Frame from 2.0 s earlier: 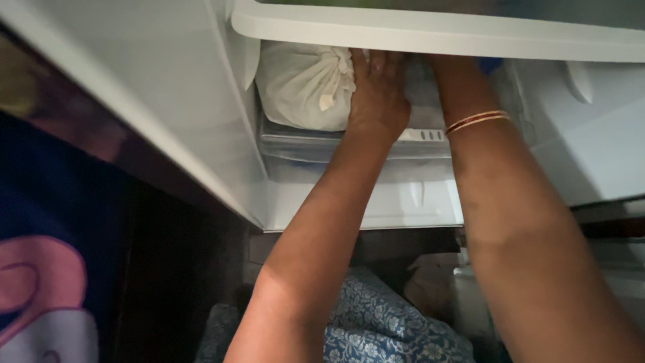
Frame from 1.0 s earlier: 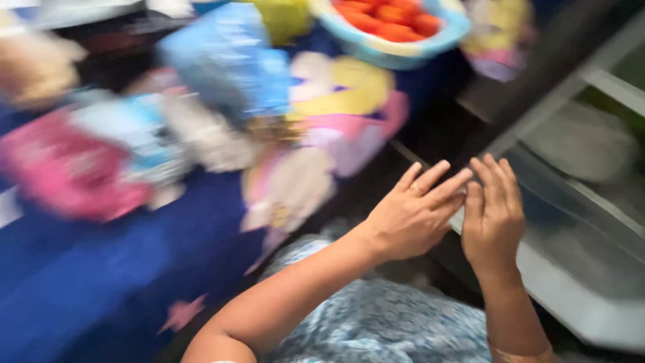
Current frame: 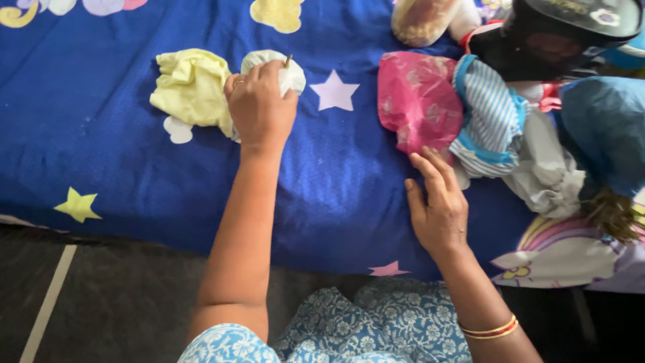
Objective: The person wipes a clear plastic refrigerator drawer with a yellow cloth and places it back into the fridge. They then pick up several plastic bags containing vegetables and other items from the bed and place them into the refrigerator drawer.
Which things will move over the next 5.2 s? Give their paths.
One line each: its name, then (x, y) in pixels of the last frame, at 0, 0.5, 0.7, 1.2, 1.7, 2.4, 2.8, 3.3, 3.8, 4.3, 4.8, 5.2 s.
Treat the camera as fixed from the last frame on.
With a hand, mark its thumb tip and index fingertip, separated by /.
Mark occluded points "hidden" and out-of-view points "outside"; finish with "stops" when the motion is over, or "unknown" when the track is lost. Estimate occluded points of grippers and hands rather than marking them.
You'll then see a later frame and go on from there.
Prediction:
small white bag of vegetables: (274, 75) (532, 191) outside outside outside outside outside outside outside outside outside outside
left hand: (290, 87)/(280, 61) (505, 154)/(516, 135) outside outside outside outside outside outside outside outside outside outside
right hand: (409, 179)/(415, 153) (580, 254)/(576, 199) outside outside outside outside outside outside outside outside outside outside

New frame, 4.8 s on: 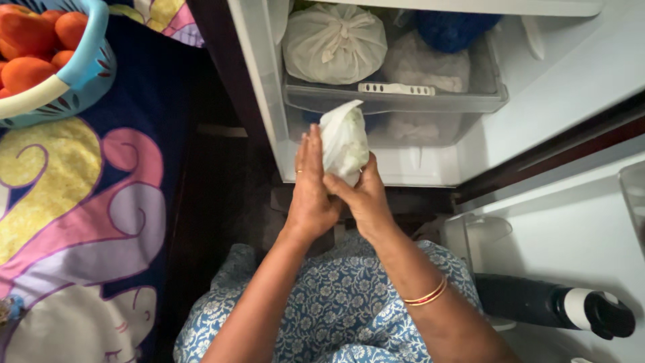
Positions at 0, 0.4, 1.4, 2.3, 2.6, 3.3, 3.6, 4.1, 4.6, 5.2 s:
small white bag of vegetables: (344, 144) (367, 130) (399, 36) (410, 28) (408, 29) (405, 25) (395, 43) stops
left hand: (342, 194)/(314, 133) (350, 181)/(313, 120) (357, 145)/(366, 110) (384, 54)/(393, 41) (381, 56)/(396, 37) (390, 62)/(400, 25) (375, 110)/(387, 92) outside unknown
right hand: (331, 177)/(349, 145) (378, 144)/(390, 125) (403, 62)/(427, 35) (399, 74)/(420, 32) (399, 69)/(418, 31) (388, 66)/(412, 29) (417, 57)/(416, 52) (171, 314)/(175, 306) outside outside

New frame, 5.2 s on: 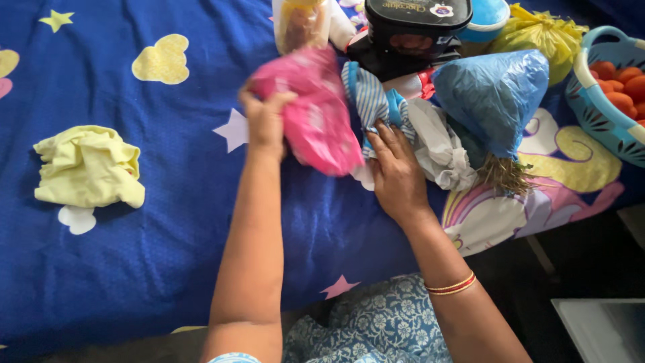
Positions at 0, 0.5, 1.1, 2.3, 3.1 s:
pink plastic bag: (310, 109) (278, 93) (277, 113) (277, 113) hidden
blue plastic bag of greens: (492, 98) (492, 98) (492, 98) (584, 90) outside
blue and white striped cloth: (375, 107) (367, 126) (371, 122) stops
left hand: (287, 95)/(265, 75) (247, 91)/(233, 70) (352, 75)/(346, 48) (437, 97)/(448, 111) outside
right hand: (374, 161)/(371, 133) (370, 171)/(382, 144) (492, 143)/(540, 116) (586, 133)/(557, 121) outside

